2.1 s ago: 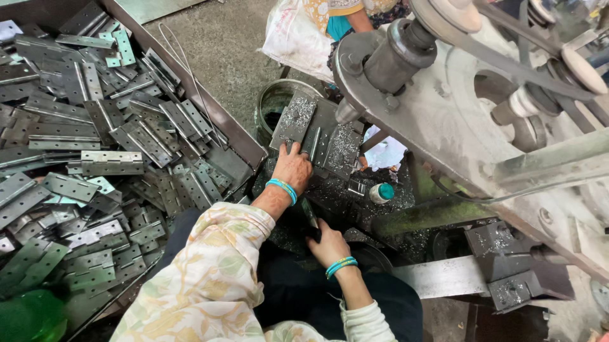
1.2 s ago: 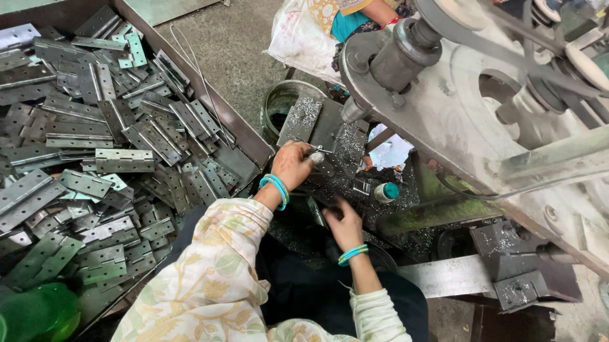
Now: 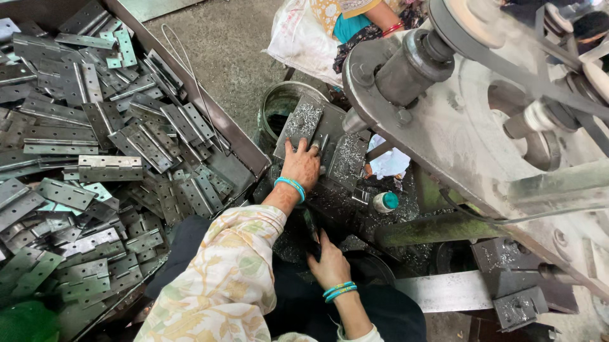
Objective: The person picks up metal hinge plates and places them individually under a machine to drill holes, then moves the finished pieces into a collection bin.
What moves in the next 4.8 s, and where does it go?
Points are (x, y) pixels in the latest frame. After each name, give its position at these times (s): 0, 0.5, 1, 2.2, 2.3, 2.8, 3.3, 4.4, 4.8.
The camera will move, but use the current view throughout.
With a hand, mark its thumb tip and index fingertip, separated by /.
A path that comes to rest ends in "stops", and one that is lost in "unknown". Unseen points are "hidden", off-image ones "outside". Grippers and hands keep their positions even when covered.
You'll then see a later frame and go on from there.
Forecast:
steel hinge plate: (322, 152) (324, 146) (331, 140) (335, 125) (334, 123) (331, 119) stops
steel hinge plate: hidden hidden hidden hidden hidden (151, 203) (154, 199) (317, 155) (318, 149)
left hand: (317, 165)/(313, 160) (317, 163)/(315, 158) (320, 156)/(320, 152) (327, 152)/(323, 145) (327, 150)/(323, 142) (217, 176)/(208, 158) (172, 207)/(146, 191) (316, 177)/(316, 164) (317, 167)/(315, 161)
right hand: (310, 254)/(324, 227) (311, 258)/(324, 233) (305, 261)/(320, 239) (303, 262)/(316, 240) (304, 261)/(317, 240) (309, 254)/(317, 235) (310, 253)/(317, 233) (308, 246)/(319, 224) (309, 248)/(321, 223)

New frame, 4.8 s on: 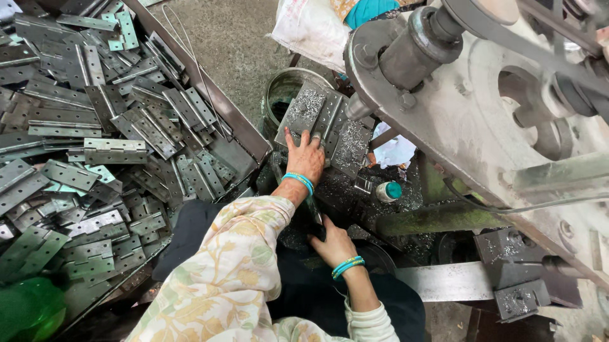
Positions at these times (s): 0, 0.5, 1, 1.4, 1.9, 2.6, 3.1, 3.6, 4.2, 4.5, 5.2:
steel hinge plate: (322, 139) (325, 133) (327, 130) (331, 127) (334, 118) (335, 114) (333, 116) (320, 150) (337, 158) (362, 154) (326, 145)
bent metal lever handle: (314, 211) (308, 222) (316, 212) (310, 225) (308, 226) (308, 224) (312, 216) (313, 216) (317, 215) (317, 215) (313, 209)
left hand: (320, 158)/(318, 152) (323, 154)/(320, 147) (321, 151)/(320, 146) (322, 150)/(321, 144) (326, 143)/(325, 138) (330, 143)/(325, 136) (323, 143)/(321, 136) (312, 172)/(309, 166) (324, 157)/(321, 147) (338, 154)/(337, 138) (320, 163)/(318, 155)
right hand: (310, 237)/(323, 213) (302, 249)/(315, 225) (316, 239)/(325, 218) (306, 252)/(319, 230) (305, 250)/(317, 228) (303, 247)/(316, 227) (312, 244)/(323, 221) (310, 239)/(322, 217) (332, 209)/(349, 189) (369, 169)/(374, 166) (321, 219)/(330, 198)

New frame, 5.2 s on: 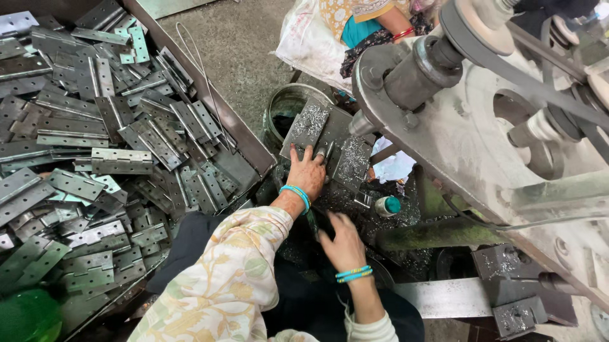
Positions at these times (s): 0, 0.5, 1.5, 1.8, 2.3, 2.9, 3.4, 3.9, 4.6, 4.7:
steel hinge plate: (327, 158) (328, 149) (335, 138) (335, 135) (336, 131) (339, 125) stops
steel hinge plate: (205, 188) (205, 188) (205, 188) (205, 188) (205, 188) (205, 188) (200, 187) (196, 186) (181, 186) (183, 184)
bent metal lever handle: (313, 221) (307, 236) (309, 232) (318, 225) (309, 230) (307, 235) (314, 234) (312, 233) stops
left hand: (321, 176)/(319, 167) (320, 171)/(317, 165) (325, 159)/(323, 153) (326, 155)/(325, 149) (325, 158)/(325, 151) (330, 158)/(328, 150) (237, 162)/(235, 142) (219, 209)/(216, 194) (211, 200)/(195, 191) (211, 202)/(193, 188)
right hand: (321, 231)/(330, 211) (299, 264)/(314, 239) (304, 261)/(318, 239) (316, 251)/(328, 229) (305, 258)/(318, 236) (302, 261)/(316, 242) (313, 257)/(321, 240) (312, 257)/(319, 241) stops

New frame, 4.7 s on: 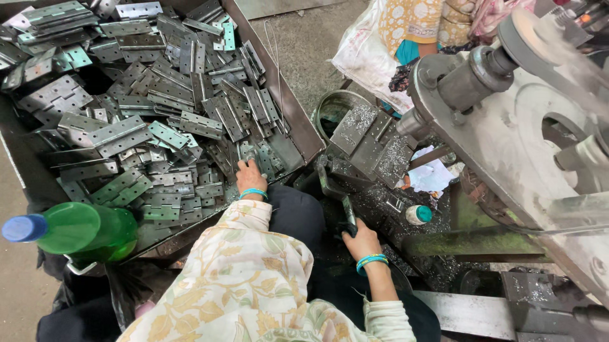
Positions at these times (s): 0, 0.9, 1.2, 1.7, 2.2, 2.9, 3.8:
steel hinge plate: (250, 153) (288, 135) (364, 149) (369, 142) (372, 138) (373, 131) (379, 132)
bent metal lever handle: (347, 210) (346, 209) (346, 208) (349, 209) (337, 218) (338, 217) (346, 210)
left hand: (264, 176)/(251, 162) (294, 144)/(276, 118) (358, 152)/(347, 127) (359, 166)/(355, 160) (360, 161)/(359, 155) (364, 154)/(362, 151) (368, 149)/(366, 144)
right hand: (344, 233)/(351, 224) (341, 233)/(352, 222) (339, 234)/(352, 219) (341, 232)/(354, 217) (327, 241)/(342, 224) (330, 244)/(345, 228) (341, 234)/(353, 219)

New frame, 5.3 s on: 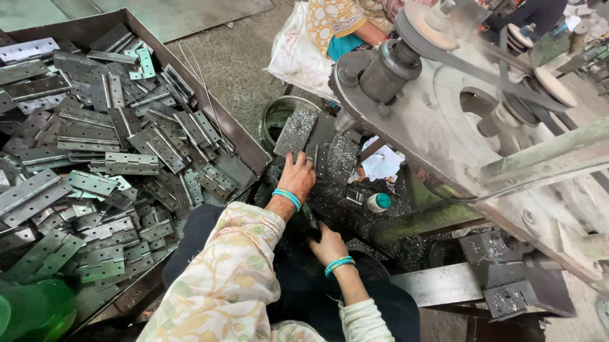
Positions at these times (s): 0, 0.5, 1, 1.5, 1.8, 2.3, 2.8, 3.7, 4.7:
steel hinge plate: (317, 161) (333, 174) (318, 161) (317, 156) (318, 150) (319, 147) (320, 145) (325, 135) (323, 129)
bent metal lever handle: (309, 218) (314, 217) (314, 217) (310, 222) (307, 228) (304, 232) (308, 224) (304, 232) (307, 225)
left hand: (309, 176)/(308, 170) (318, 159)/(315, 153) (307, 157)/(306, 152) (313, 169)/(311, 165) (314, 167)/(312, 165) (315, 167)/(313, 163) (317, 161)/(315, 158) (317, 158)/(315, 154) (309, 167)/(308, 157)
right hand: (309, 239)/(316, 221) (342, 192)/(352, 178) (321, 179)/(323, 168) (310, 247)/(320, 227) (303, 254)/(316, 234) (300, 248)/(311, 232) (307, 247)/(316, 230) stops

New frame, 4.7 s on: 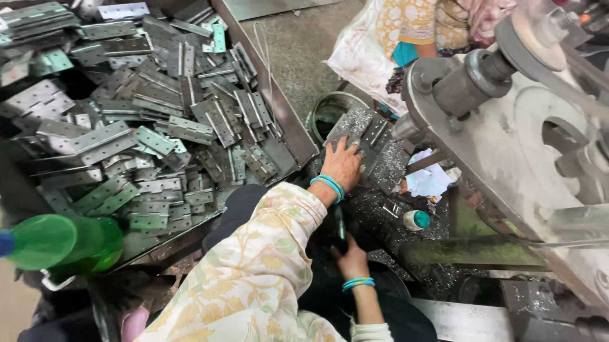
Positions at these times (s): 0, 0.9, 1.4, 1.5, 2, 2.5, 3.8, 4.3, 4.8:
steel hinge plate: hidden (209, 163) (208, 161) (207, 162) (206, 167) (219, 157) (359, 157) (355, 155) (362, 148)
bent metal lever handle: (340, 225) (346, 224) (351, 221) (352, 221) (354, 220) (353, 216) (353, 213) (350, 215) (357, 221)
left hand: (356, 168)/(356, 158) (232, 181)/(222, 165) (217, 175)/(202, 165) (216, 176)/(199, 167) (216, 179)/(194, 167) (231, 179)/(221, 161) (349, 177)/(349, 167) stops
right hand: (334, 247)/(346, 232) (341, 268)/(357, 237) (344, 267)/(362, 235) (345, 266)/(362, 234) (346, 266)/(363, 233) (344, 263)/(362, 230) (340, 257)/(361, 225) (336, 257)/(357, 226) (337, 262)/(359, 228)

